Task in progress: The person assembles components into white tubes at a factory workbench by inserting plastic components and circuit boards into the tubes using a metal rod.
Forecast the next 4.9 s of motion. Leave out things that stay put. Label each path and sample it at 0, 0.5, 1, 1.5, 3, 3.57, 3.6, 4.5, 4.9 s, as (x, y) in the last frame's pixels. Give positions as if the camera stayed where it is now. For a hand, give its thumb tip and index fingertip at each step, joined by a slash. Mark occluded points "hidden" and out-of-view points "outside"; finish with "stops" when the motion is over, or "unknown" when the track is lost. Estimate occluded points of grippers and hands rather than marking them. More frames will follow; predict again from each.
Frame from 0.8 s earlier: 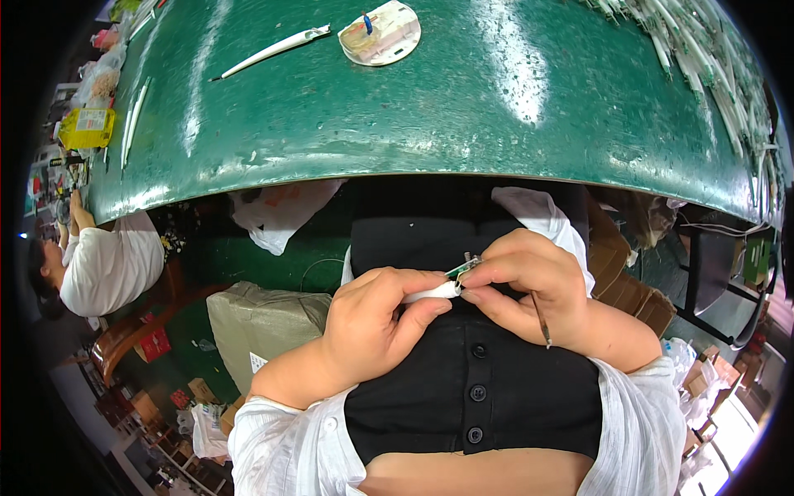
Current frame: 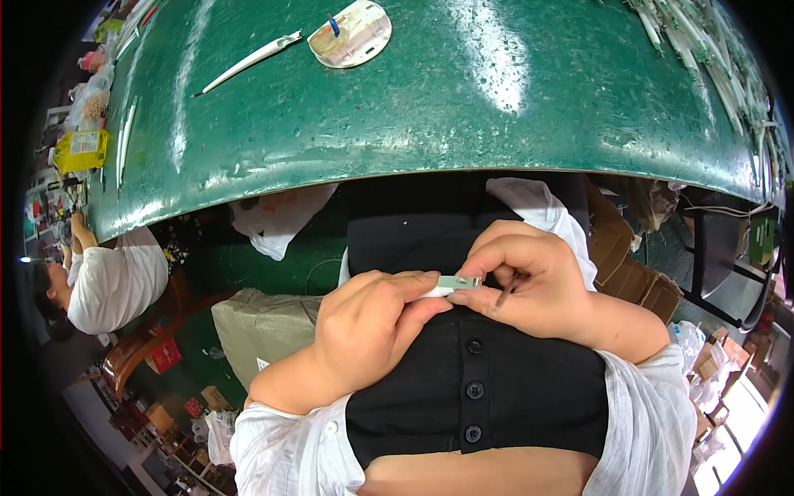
white tube with wired green circuit board: (437, 290) (441, 285) (441, 288) (392, 246) (421, 284) (433, 293) (434, 292) (396, 279) (394, 285)
metal rod with red and black handle: (507, 290) (501, 302) (490, 316) (520, 369) (540, 328) (495, 332) (491, 333) (506, 282) (484, 289)
left hand: (442, 303)/(425, 282) (438, 299)/(425, 279) (440, 297)/(429, 277) (390, 249)/(380, 241) (426, 290)/(419, 276) (435, 300)/(428, 286) (435, 300)/(428, 286) (403, 283)/(409, 266) (406, 292)/(408, 271)
right hand: (468, 298)/(465, 275) (467, 289)/(464, 275) (458, 290)/(463, 276) (470, 355)/(480, 339) (459, 297)/(464, 278) (480, 304)/(465, 278) (480, 303)/(468, 280) (504, 297)/(457, 274) (493, 297)/(446, 273)

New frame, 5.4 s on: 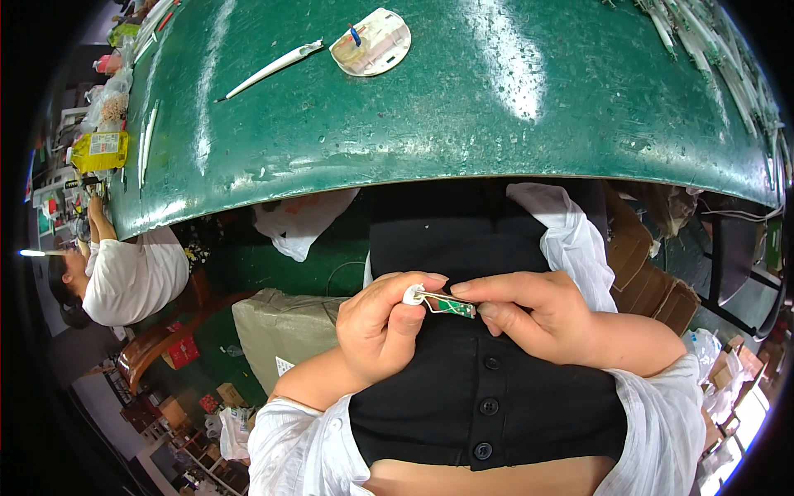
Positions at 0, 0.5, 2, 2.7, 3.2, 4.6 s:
white tube with wired green circuit board: (413, 295) (428, 296) (422, 295) (424, 290) (449, 296) (430, 306)
metal rod with red and black handle: (471, 301) (482, 304) (476, 301) (517, 287) (501, 289) (533, 319)
left hand: (421, 301)/(431, 280) (440, 306)/(457, 290) (443, 301)/(436, 272) (437, 290)/(429, 273) (448, 293)/(444, 277) (441, 309)/(432, 288)
right hand: (485, 311)/(459, 287) (508, 306)/(488, 281) (493, 315)/(467, 291) (533, 295)/(500, 278) (472, 308)/(476, 286) (487, 311)/(497, 298)

